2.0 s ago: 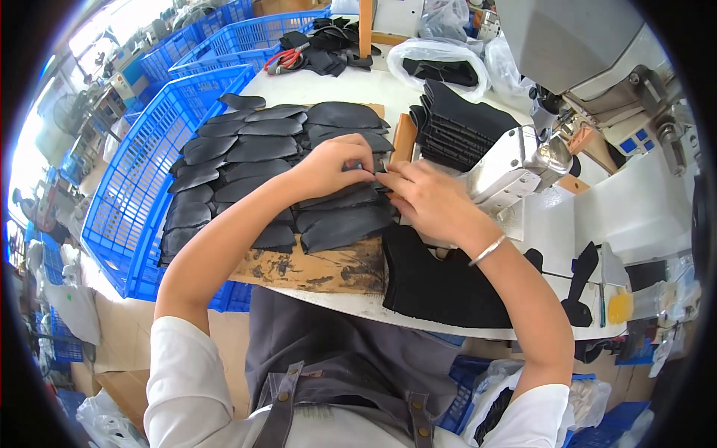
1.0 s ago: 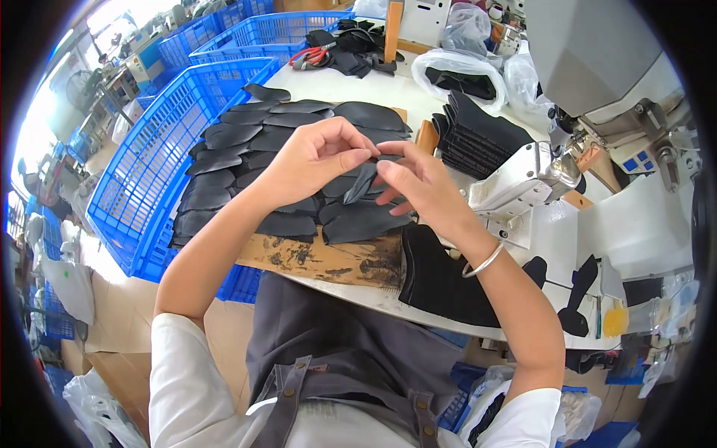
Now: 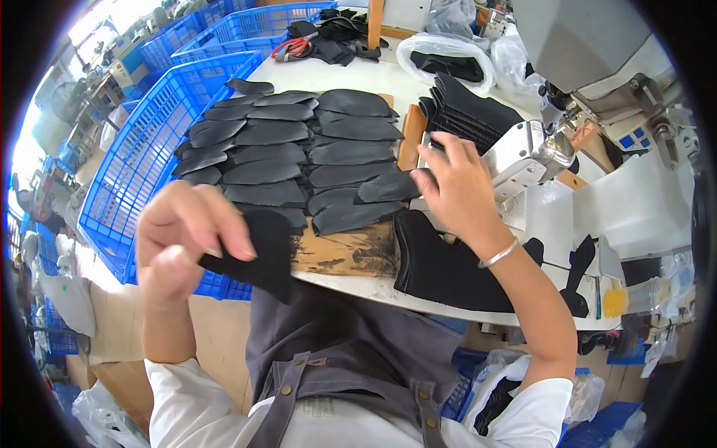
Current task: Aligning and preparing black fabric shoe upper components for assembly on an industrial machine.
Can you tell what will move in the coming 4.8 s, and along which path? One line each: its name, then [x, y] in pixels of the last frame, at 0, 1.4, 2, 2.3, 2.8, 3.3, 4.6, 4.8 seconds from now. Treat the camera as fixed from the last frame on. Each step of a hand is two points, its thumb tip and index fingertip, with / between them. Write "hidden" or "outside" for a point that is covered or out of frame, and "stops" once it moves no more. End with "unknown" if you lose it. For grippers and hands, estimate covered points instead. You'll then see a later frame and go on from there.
black oval patch: [258, 252] [480, 290] [480, 292] [476, 289] [472, 287] [486, 285] [471, 286] [467, 289]
left hand: [185, 251]/[207, 238] [465, 298]/[439, 276] [464, 299]/[442, 278] [460, 291]/[439, 271] [447, 289]/[427, 273] [440, 306]/[462, 276] [451, 315]/[476, 295] [428, 326]/[460, 279]
right hand: [411, 177]/[416, 156] [485, 305]/[496, 281] [483, 314]/[498, 285] [479, 310]/[495, 278] [480, 310]/[500, 282] [480, 305]/[496, 277] [490, 311]/[505, 268] [485, 319]/[492, 267]

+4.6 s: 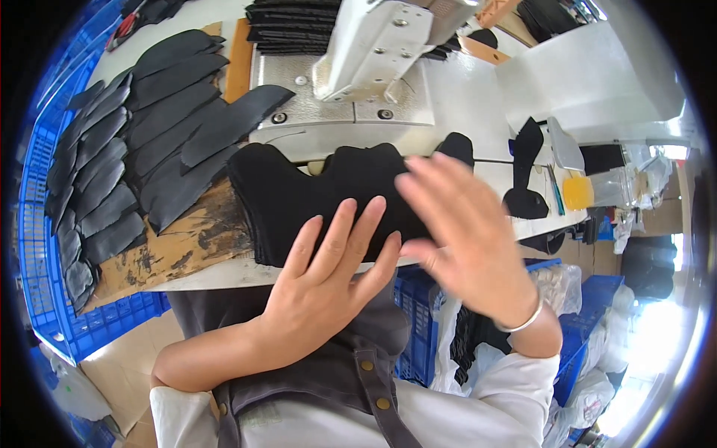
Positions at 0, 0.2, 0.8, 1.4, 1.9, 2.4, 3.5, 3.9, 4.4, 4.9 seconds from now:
black oval patch: [375, 224] [372, 229] [173, 184] outside [323, 9] outside hidden hidden hidden hidden
black oval patch: [233, 123] [233, 123] [233, 123] [233, 123] [233, 123] [233, 123] [250, 113] [159, 91] [328, 225] [377, 231]
black fabric shoe upper: [358, 199] [358, 199] [189, 151] outside outside outside outside outside outside hidden
left hand: [360, 271]/[386, 236] [338, 290]/[351, 224] [111, 225]/[129, 103] [326, 2]/outside outside outside [270, 113]/[270, 84] [153, 83]/[153, 78] [314, 227]/[297, 171] [366, 252]/[307, 230]
right hand: [415, 251]/[418, 190] [413, 258]/[400, 191] [408, 243]/[401, 190] [388, 247]/[370, 203] [379, 249]/[364, 204] [379, 248]/[363, 205] unknown

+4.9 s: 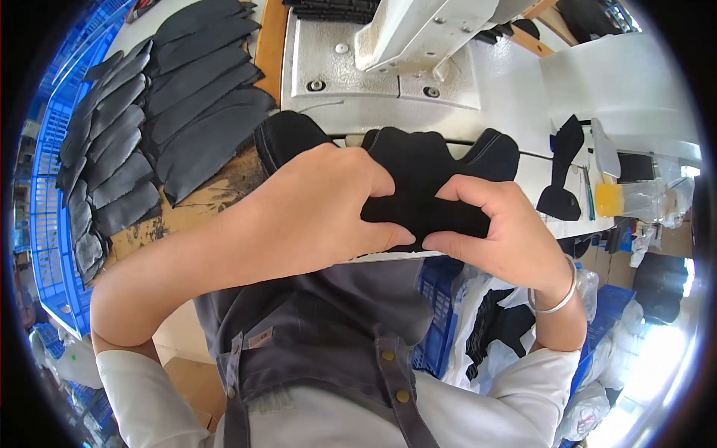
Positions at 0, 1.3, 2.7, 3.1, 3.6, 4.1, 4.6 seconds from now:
black oval patch: [417, 216] [395, 216] [406, 218] [440, 216] [419, 219] [424, 214] [402, 215]
left hand: [402, 238]/[339, 209] [357, 209]/[325, 195] [362, 225]/[334, 208] [375, 265]/[402, 194] [379, 261]/[414, 207] [370, 253]/[420, 218] [352, 269]/[352, 192]
right hand: [433, 242]/[439, 207] [429, 246]/[452, 210] [428, 248]/[456, 210] [424, 242]/[444, 204] [465, 219]/[486, 221] [461, 223]/[486, 215] [452, 250]/[449, 188]

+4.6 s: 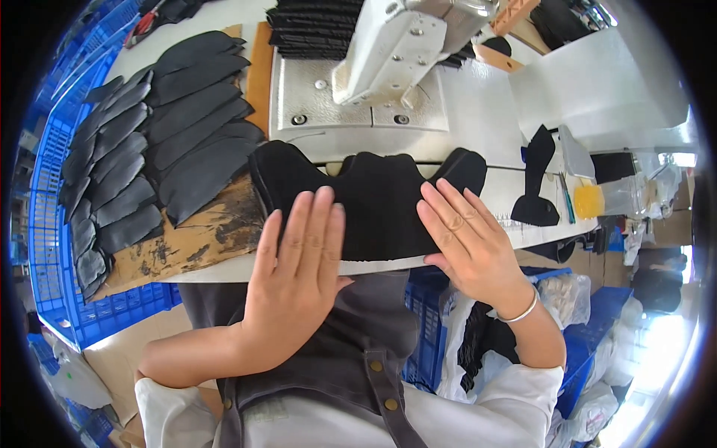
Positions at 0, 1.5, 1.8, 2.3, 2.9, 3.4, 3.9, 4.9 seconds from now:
black oval patch: [379, 233] [326, 15] [332, 6] hidden hidden hidden hidden hidden
black oval patch: [210, 177] [210, 177] [210, 177] [215, 181] [220, 173] [213, 159] [201, 163] [121, 218]
black fabric shoe upper: [375, 204] [355, 1] outside stops
stack of black fabric shoe uppers: [375, 208] [375, 208] [375, 208] [375, 208] [375, 208] [320, 201] [347, 219] [356, 241]
left hand: [335, 285]/[330, 214] [327, 37]/outside [302, 14]/outside [245, 181]/[237, 154] [233, 161]/[226, 153] [210, 150]/[209, 150] [200, 148]/[199, 147] [85, 218]/[93, 187]
right hand: [428, 263]/[419, 205] [432, 226]/[426, 192] [438, 225]/[428, 195] unknown

